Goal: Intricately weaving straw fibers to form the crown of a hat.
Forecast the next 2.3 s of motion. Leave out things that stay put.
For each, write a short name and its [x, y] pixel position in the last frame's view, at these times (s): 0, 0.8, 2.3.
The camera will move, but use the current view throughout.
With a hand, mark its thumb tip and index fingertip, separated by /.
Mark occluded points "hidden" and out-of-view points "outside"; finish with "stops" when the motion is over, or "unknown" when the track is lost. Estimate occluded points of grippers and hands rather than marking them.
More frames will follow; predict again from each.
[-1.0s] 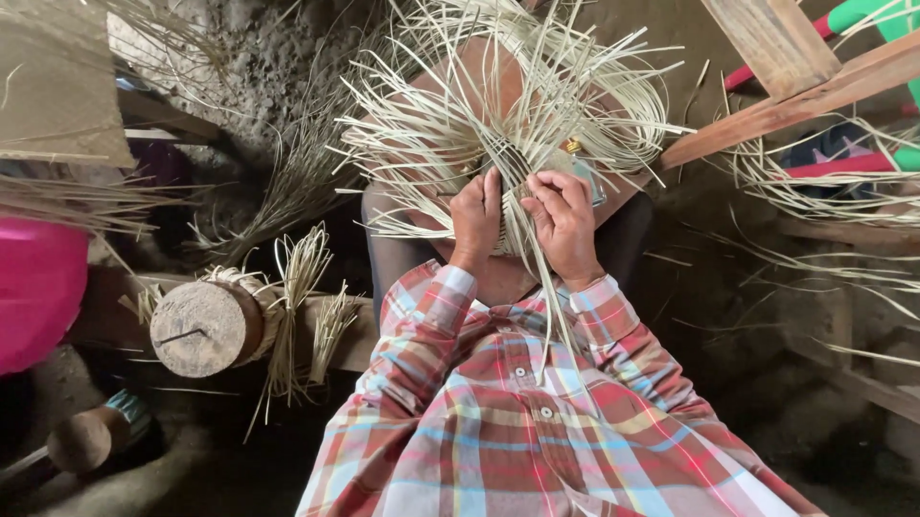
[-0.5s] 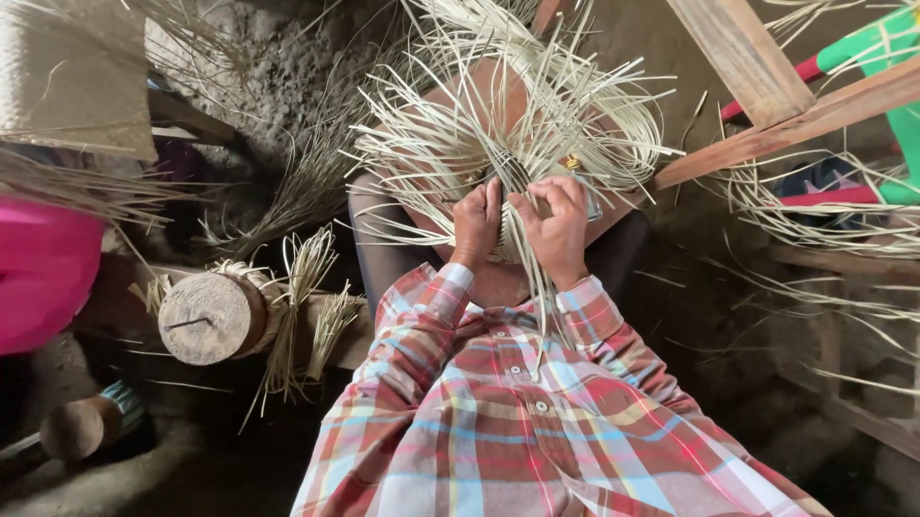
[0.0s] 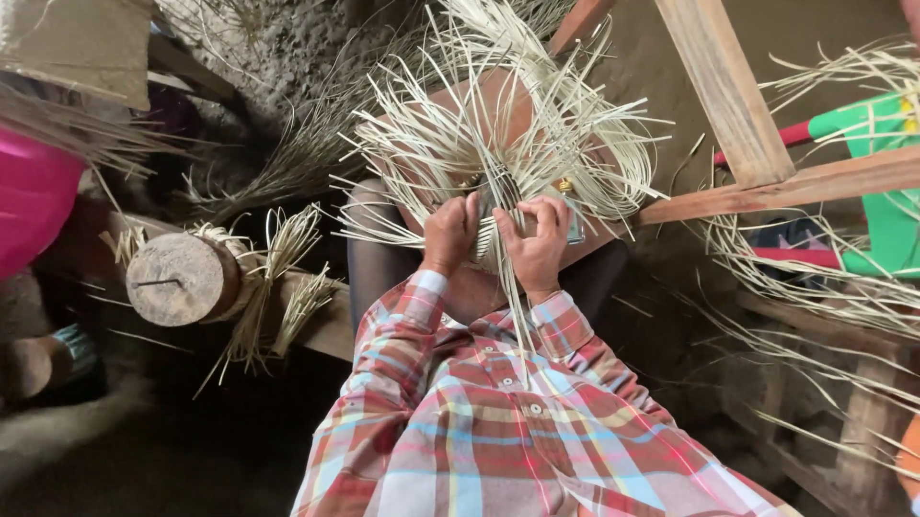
left hand: [479, 197]/[468, 221] [478, 189]/[482, 219] [507, 198]/[486, 213]
right hand: [493, 209]/[521, 210] [492, 202]/[516, 205] [519, 187]/[531, 199]

